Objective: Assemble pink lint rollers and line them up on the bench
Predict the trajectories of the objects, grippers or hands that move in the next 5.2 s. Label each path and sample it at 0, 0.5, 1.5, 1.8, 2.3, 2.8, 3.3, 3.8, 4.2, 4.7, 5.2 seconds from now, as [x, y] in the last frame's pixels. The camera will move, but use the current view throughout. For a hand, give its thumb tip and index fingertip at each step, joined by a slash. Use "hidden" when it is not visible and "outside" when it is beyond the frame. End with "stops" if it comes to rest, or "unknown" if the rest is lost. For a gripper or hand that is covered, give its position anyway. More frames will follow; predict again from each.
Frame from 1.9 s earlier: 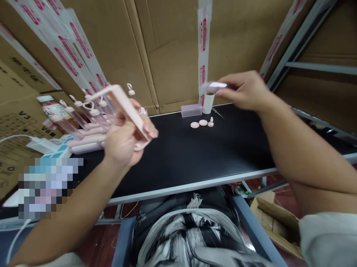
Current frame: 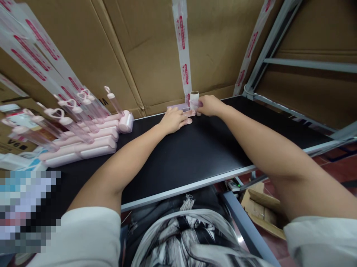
pink roller frame: [189, 113] [186, 115] [185, 115] [184, 115] [180, 118] stops
translucent purple handle tube: [196, 105] [200, 92] [197, 106] [194, 108] stops
pink roller frame: [124, 121] [124, 121] [124, 121] [124, 121] [119, 116] [112, 110] [103, 102] [124, 120] [138, 117] [166, 113] [151, 127]
translucent purple handle tube: [116, 106] [116, 106] [116, 106] [116, 106] [103, 105] [80, 103] [37, 99] [73, 106] [100, 113] [142, 122] hidden
pink heart-loop cap: [109, 93] [109, 93] [109, 93] [109, 93] [87, 92] [52, 91] outside [52, 89] [84, 103] hidden hidden
translucent purple roller cover: [129, 122] [129, 122] [129, 122] [129, 122] [138, 113] [146, 102] [155, 91] hidden hidden hidden hidden
white adhesive roll: hidden hidden hidden hidden hidden hidden [108, 102] [126, 121] [141, 118] [174, 111] [156, 130]
left hand: [188, 122]/[187, 120] [181, 123]/[181, 119] [176, 118]/[172, 112] [174, 115]/[172, 111] unknown
right hand: [199, 112]/[199, 109] [197, 99]/[201, 102] [195, 113]/[200, 111] [200, 92]/[207, 94] [181, 109]/[187, 112] [160, 106]/[166, 113] [151, 99]/[151, 86] unknown

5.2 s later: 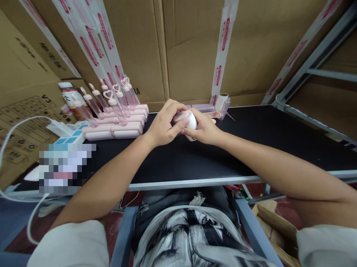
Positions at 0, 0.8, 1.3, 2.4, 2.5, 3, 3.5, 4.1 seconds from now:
pink roller frame: [181, 119] [179, 127] hidden [173, 143] stops
white adhesive roll: [190, 121] [188, 126] [201, 110] [190, 132] [190, 132] [189, 132] [189, 131] [192, 129]
left hand: [189, 120]/[186, 114] [196, 117]/[174, 117] [188, 129]/[182, 131] [179, 137]/[183, 131] [179, 137]/[182, 132] [174, 135]/[177, 131] [175, 136]/[177, 129] [175, 132]/[170, 133]
right hand: [179, 132]/[181, 118] [174, 134]/[175, 121] [194, 98]/[194, 102] [188, 137]/[182, 131] [190, 137]/[183, 130] [204, 134]/[193, 132] [205, 134]/[191, 129] [206, 132]/[194, 129]

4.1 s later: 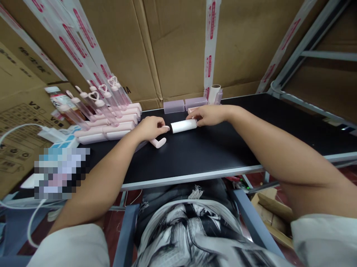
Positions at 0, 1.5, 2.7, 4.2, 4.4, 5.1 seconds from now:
pink roller frame: [156, 142] [156, 142] [178, 104] [162, 109] [156, 108] [166, 112]
translucent purple handle tube: hidden [140, 146] [174, 111] [174, 112] [171, 109] [171, 131]
white adhesive roll: [184, 125] [156, 104] stops
round pink end cap: [167, 128] [168, 118] stops
left hand: [168, 130]/[163, 131] [156, 101]/[152, 89] [176, 118]/[172, 112] [181, 118]/[173, 111] [170, 116]/[167, 110] [169, 138]/[165, 136]
right hand: [199, 127]/[188, 125] [183, 131]/[176, 125] [181, 99]/[171, 103] [178, 100]/[174, 100] [193, 104]/[189, 100] [174, 110]/[172, 110]

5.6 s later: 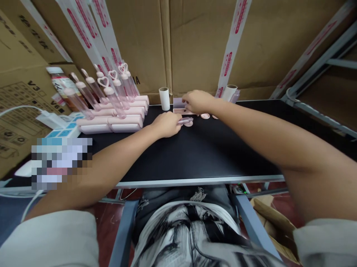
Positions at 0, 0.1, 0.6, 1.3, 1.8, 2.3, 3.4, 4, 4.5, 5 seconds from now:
pink roller frame: [184, 111] [186, 112] [191, 109] stops
translucent purple handle tube: [184, 121] [185, 119] [181, 111] [182, 121] [180, 116] [187, 118] [194, 87] [169, 105] stops
round pink end cap: [189, 124] [189, 124] [190, 122] [192, 116] hidden hidden [192, 116] stops
left hand: [179, 125]/[178, 125] [179, 123]/[179, 122] [177, 119]/[174, 118] [179, 127]/[177, 125] [178, 122]/[179, 120] [185, 121]/[183, 113] [164, 112]/[166, 108] [162, 112]/[162, 108] [162, 107]/[158, 103] [155, 97]/[156, 99]
right hand: [187, 107]/[184, 104] [193, 105]/[188, 104] [193, 127]/[188, 121] [188, 128]/[188, 118] [187, 127]/[188, 118] [190, 118]/[192, 123] [185, 94]/[190, 94] [165, 101]/[168, 102] [213, 47]/[218, 57] [221, 86]/[223, 92]

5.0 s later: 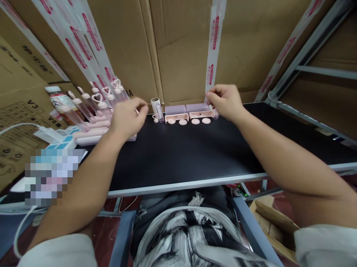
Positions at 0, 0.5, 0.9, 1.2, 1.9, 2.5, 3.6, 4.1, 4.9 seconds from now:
pink lint roller with handle: [120, 136] [120, 136] [120, 136] [136, 127] [154, 99] [161, 110] [194, 108] [191, 113] [172, 150]
translucent purple roller cover: hidden [121, 139] [121, 139] [139, 134] [201, 95] [203, 123] [206, 122] stops
white adhesive roll: hidden hidden hidden hidden [165, 100] [170, 112] [204, 107] [200, 112] [177, 141]
left hand: [146, 108]/[148, 110] [91, 91]/[74, 76] [111, 108]/[106, 109] [116, 92]/[108, 101] [145, 92]/[149, 102] [156, 102]/[155, 109] [164, 117]/[161, 106] [169, 126]/[167, 122] [181, 137]/[168, 129]
right hand: [205, 95]/[207, 100] [197, 108]/[197, 112] [191, 115]/[193, 118] [181, 127]/[179, 123] [199, 105]/[197, 92] [205, 127]/[199, 116] [194, 107]/[196, 105] [190, 113]/[192, 108] [169, 149]/[169, 138]

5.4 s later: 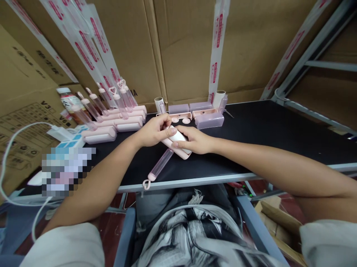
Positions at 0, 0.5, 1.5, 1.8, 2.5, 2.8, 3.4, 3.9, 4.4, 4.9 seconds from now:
pink lint roller with handle: [176, 149] [177, 148] [178, 145] [176, 141] [158, 141] [163, 142] [163, 142] [163, 142] [163, 142] hidden
white adhesive roll: [178, 139] [179, 138] [179, 134] [180, 129] [185, 131] [185, 134] [186, 135] [187, 129] [194, 114] [191, 118]
round pink end cap: hidden hidden hidden hidden hidden hidden [174, 134] [172, 129] [181, 141] [180, 137]
left hand: [179, 133]/[167, 129] [181, 135]/[167, 128] [183, 131]/[168, 128] [181, 124]/[171, 123] [161, 133]/[161, 128] [165, 127]/[167, 119] [175, 140]/[179, 133] [173, 134]/[178, 124] [180, 145]/[179, 142] [181, 136]/[172, 139]
right hand: [171, 147]/[172, 138] [172, 146]/[172, 138] [174, 140]/[174, 137] [174, 134]/[173, 130] [180, 137]/[177, 131] [183, 142]/[177, 131] [184, 143]/[177, 134] [191, 135]/[178, 122] [194, 118]/[196, 110] [191, 119]/[192, 116]

